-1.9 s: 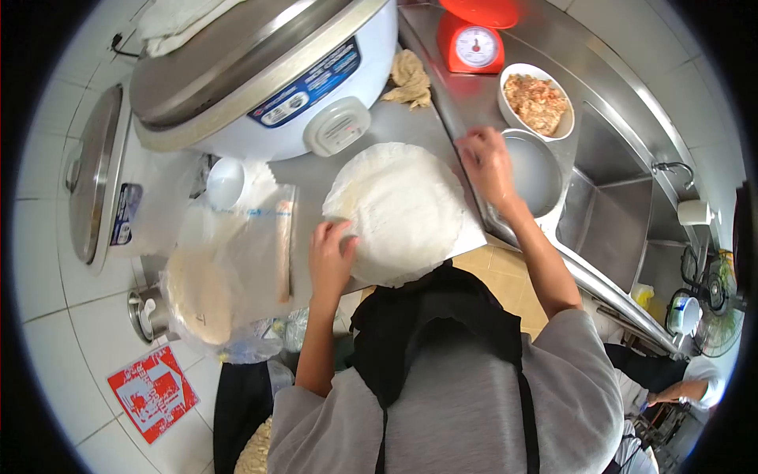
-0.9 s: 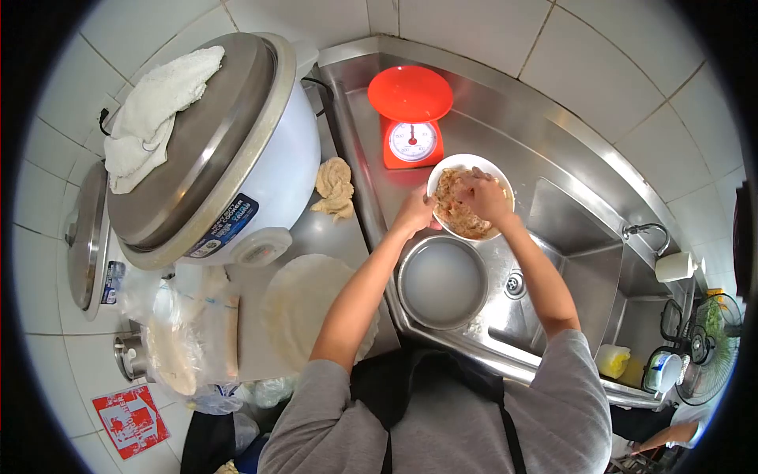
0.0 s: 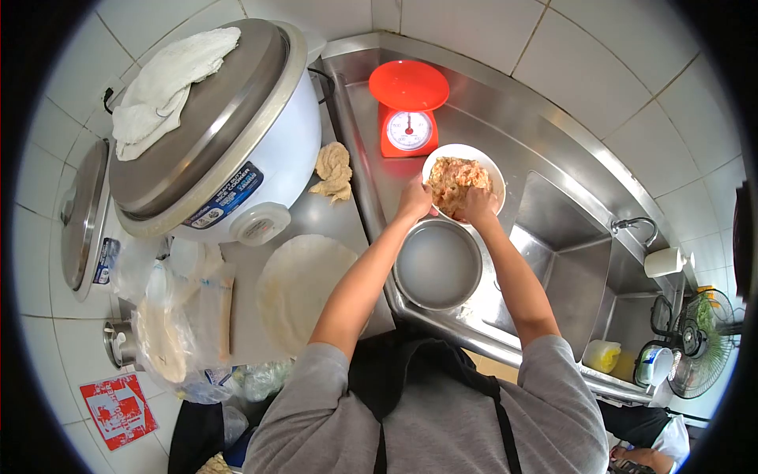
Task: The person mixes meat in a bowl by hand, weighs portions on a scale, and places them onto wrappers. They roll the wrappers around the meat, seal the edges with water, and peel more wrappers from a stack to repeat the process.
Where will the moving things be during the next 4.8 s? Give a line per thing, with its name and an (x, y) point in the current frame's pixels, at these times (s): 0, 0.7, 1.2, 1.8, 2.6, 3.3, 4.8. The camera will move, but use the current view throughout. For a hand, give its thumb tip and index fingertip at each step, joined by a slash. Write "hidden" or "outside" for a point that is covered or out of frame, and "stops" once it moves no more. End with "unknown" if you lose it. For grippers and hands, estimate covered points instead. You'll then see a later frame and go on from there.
portion of minced meat filling: hidden hidden hidden hidden (426, 81) (411, 83) (411, 83)
left hand: (428, 184)/(428, 171) (428, 185)/(429, 173) (430, 183)/(428, 171) (428, 183)/(426, 173) (412, 209)/(394, 179) (264, 330)/(254, 311) (271, 333)/(266, 316)
right hand: (458, 210)/(470, 199) (463, 211)/(474, 194) (467, 160)/(474, 159) (457, 175)/(454, 167) (428, 92)/(426, 89) (421, 75)/(421, 70) (454, 166)/(451, 165)

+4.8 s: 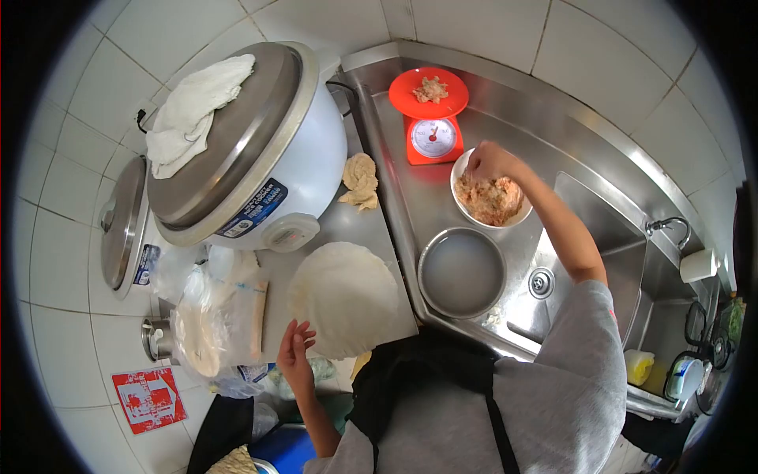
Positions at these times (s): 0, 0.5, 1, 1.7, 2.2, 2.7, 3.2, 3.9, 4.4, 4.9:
portion of minced meat filling: (430, 90) (430, 90) (430, 90) (430, 90) (430, 90) (430, 90) (430, 90) (430, 90) (420, 97) (447, 87)
left hand: (297, 333)/(293, 317) (287, 343)/(283, 330) (286, 335)/(282, 320) (280, 342)/(276, 328) (296, 318)/(294, 304) unknown
right hand: (477, 171)/(473, 171) (424, 77)/(424, 74) (438, 70)/(437, 69) (435, 56)/(440, 64) (467, 193)/(467, 188) (476, 188)/(475, 186) (422, 80)/(423, 81) (425, 57)/(426, 69) (410, 102)/(417, 99) (442, 79)/(447, 85)

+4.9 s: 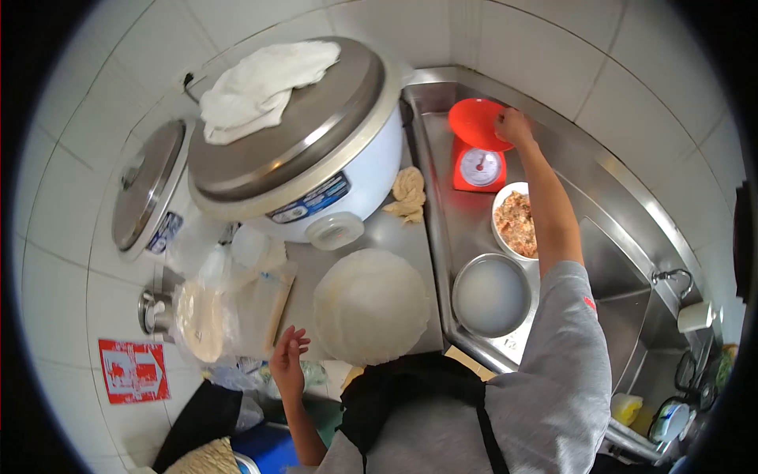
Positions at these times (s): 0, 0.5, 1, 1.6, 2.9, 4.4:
portion of minced meat filling: (501, 121) (379, 283) (354, 326) (372, 324) stops
left hand: (293, 337)/(292, 323) (331, 330)/(331, 317) (342, 326)/(347, 306) (366, 331)/(368, 312) (365, 332)/(363, 307) (354, 328)/(359, 311)
right hand: (498, 112)/(501, 119) (372, 285)/(369, 274) (368, 338)/(349, 310) (382, 330)/(370, 311) (389, 329)/(375, 309) (385, 328)/(378, 310)

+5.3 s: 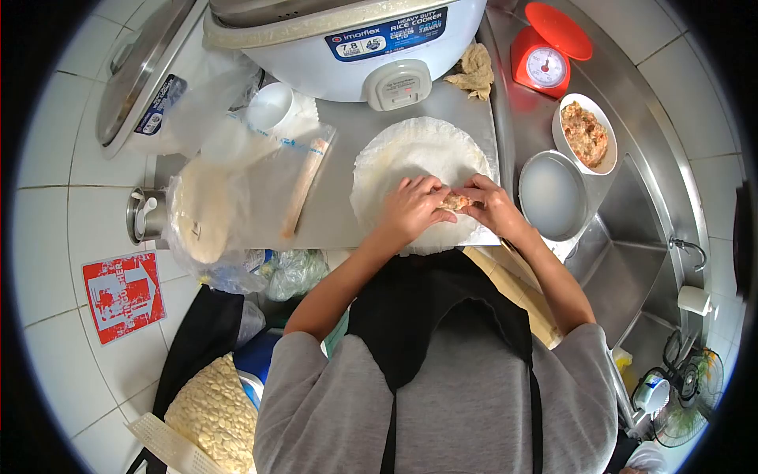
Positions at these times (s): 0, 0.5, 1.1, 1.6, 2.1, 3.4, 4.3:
portion of minced meat filling: (448, 203) (430, 202) (442, 200) (423, 202) (408, 202) (427, 200) (436, 201)
left hand: (452, 214)/(451, 188) (468, 210)/(468, 195) (447, 210)/(447, 189) (412, 210)/(419, 188) (394, 216)/(405, 190) (377, 208)/(377, 200) (424, 213)/(425, 191)
right hand: (462, 213)/(455, 189) (482, 204)/(480, 185) (458, 214)/(458, 186) (425, 212)/(424, 187) (410, 211)/(410, 192) (386, 215)/(387, 196) (452, 212)/(448, 187)

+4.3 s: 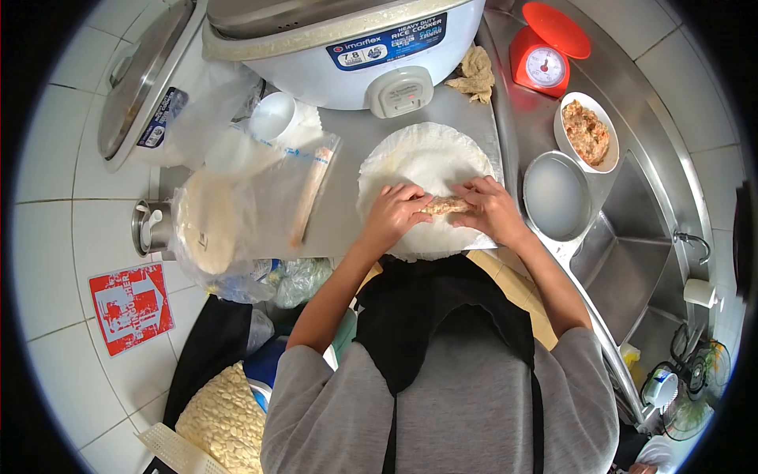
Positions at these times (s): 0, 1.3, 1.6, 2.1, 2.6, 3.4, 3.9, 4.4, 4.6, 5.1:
round white spring roll wrapper: (428, 187) (428, 187) (428, 187) (428, 187) (421, 168) (429, 172) (432, 181) (432, 179) (436, 178) (429, 180)
left hand: (430, 219)/(431, 197) (423, 216)/(422, 194) (437, 220)/(436, 198) (393, 231)/(388, 205) (423, 229)/(423, 210) (427, 210)/(428, 186) (441, 144)/(457, 144) stops
right hand: (458, 217)/(454, 192) (433, 220)/(427, 199) (449, 219)/(444, 197) (471, 257)/(465, 236) (456, 166)/(460, 164) (452, 209)/(449, 185) (466, 210)/(464, 190) (429, 207)/(426, 188) (414, 211)/(410, 191) (451, 213)/(449, 193)

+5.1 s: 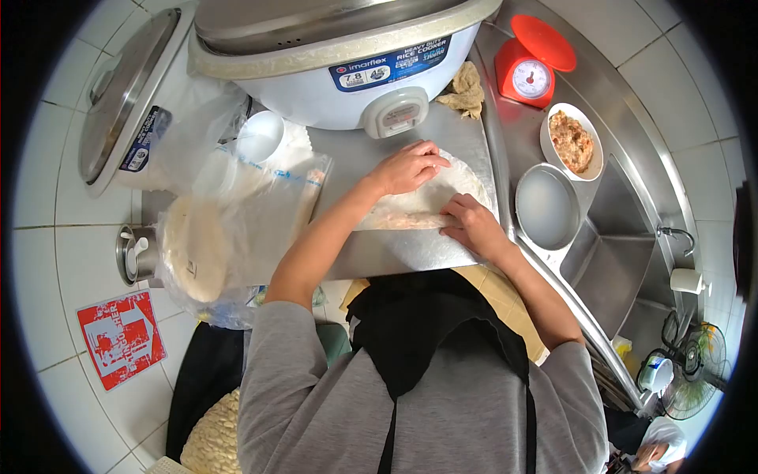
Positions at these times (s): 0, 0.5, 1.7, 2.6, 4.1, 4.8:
left hand: (436, 167)/(448, 163) (435, 169)/(451, 163) (431, 169)/(448, 163) (453, 161)/(460, 153) (416, 238)/(414, 221) (429, 243)/(428, 223)
right hand: (448, 231)/(446, 212) (416, 233)/(415, 219) (391, 237)/(388, 221) (403, 238)/(401, 223) (436, 238)/(431, 219) (434, 188)/(431, 183)

